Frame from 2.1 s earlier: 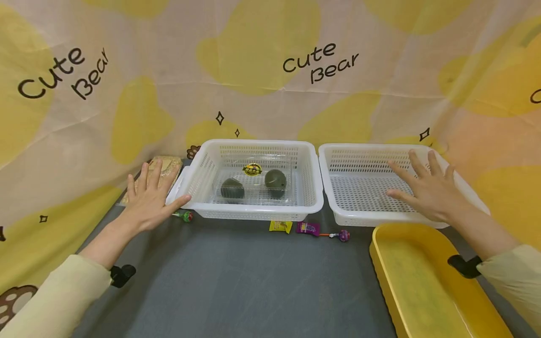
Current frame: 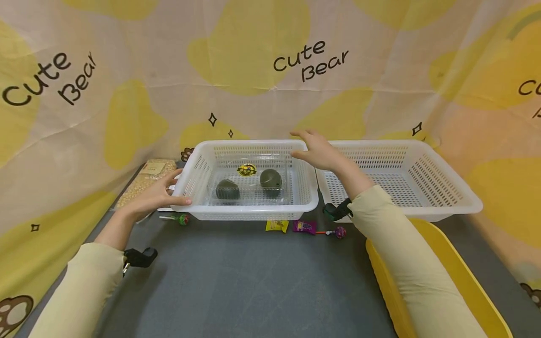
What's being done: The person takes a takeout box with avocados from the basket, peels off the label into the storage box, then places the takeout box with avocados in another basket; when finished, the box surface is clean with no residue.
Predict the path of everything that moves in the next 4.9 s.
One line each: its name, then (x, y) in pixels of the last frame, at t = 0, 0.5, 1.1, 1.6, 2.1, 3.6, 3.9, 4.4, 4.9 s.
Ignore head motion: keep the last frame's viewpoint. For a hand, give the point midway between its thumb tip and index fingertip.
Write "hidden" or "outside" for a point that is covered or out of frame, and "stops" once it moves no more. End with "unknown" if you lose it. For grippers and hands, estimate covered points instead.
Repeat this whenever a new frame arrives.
clear plastic takeout box with avocados: (248, 179) (248, 179) (248, 179) (248, 178) (246, 178) (257, 159) (270, 187) (296, 235) (300, 261)
round yellow and black label: (246, 169) (246, 169) (246, 169) (246, 169) (243, 169) (255, 146) (268, 175) (290, 222) (292, 249)
right hand: (288, 142) (274, 146) (270, 163) (273, 168) (270, 164) (302, 143) (317, 168) (340, 214) (336, 240)

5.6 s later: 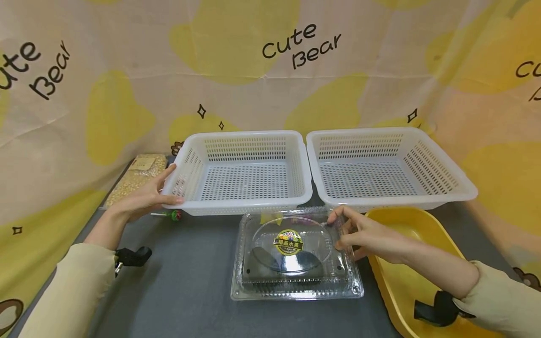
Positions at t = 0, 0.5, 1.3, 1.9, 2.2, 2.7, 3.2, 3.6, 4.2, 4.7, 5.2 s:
left hand: (175, 181) (175, 179) (228, 181) (271, 238) (273, 245) stops
right hand: (330, 234) (331, 237) (330, 239) (330, 240) (331, 238) (307, 233) (287, 241) (288, 241) (288, 242) (285, 238) (289, 234)

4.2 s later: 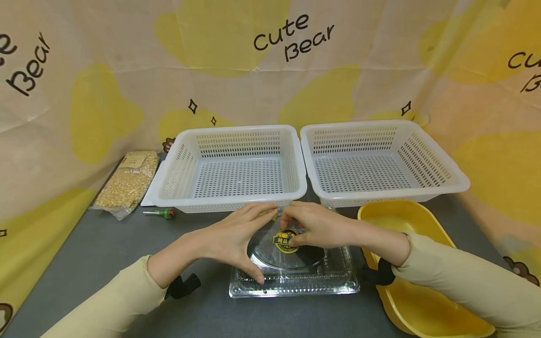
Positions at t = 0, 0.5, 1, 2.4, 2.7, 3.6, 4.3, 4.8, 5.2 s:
round yellow and black label: (287, 241) (288, 242) (291, 239) (391, 235) (393, 245) (388, 251) stops
right hand: (284, 238) (281, 235) (284, 230) (384, 233) (388, 241) (381, 244) (379, 247) (392, 224) (418, 171)

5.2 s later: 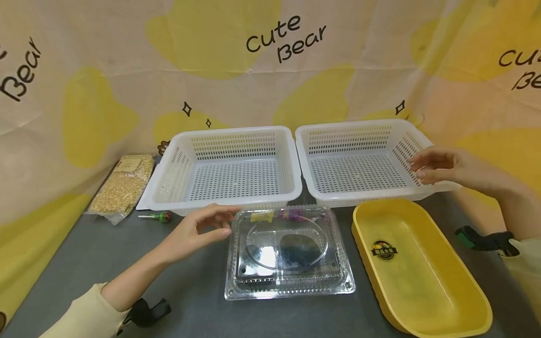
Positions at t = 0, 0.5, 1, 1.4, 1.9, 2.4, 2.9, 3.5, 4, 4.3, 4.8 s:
clear plastic takeout box with avocados: (288, 252) (288, 252) (288, 252) (288, 252) (287, 250) (288, 253) (301, 264) (339, 209) (355, 146) (360, 139) (360, 150)
left hand: (231, 221) (234, 228) (238, 229) (240, 231) (241, 230) (241, 231) (251, 231) (272, 187) (295, 137) (306, 132) (324, 137)
right hand: (412, 170) (430, 145) (437, 152) (437, 155) stops

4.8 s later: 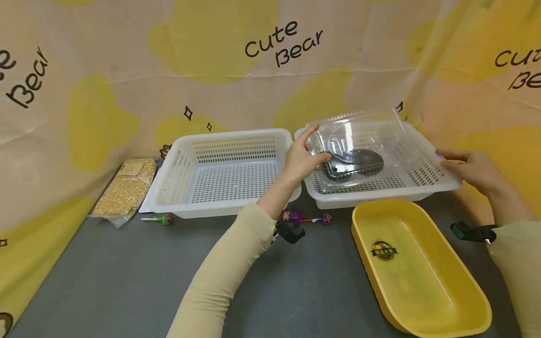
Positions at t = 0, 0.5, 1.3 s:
clear plastic takeout box with avocados: (358, 151) (360, 162) (363, 167)
left hand: (322, 139) (331, 147) (330, 150)

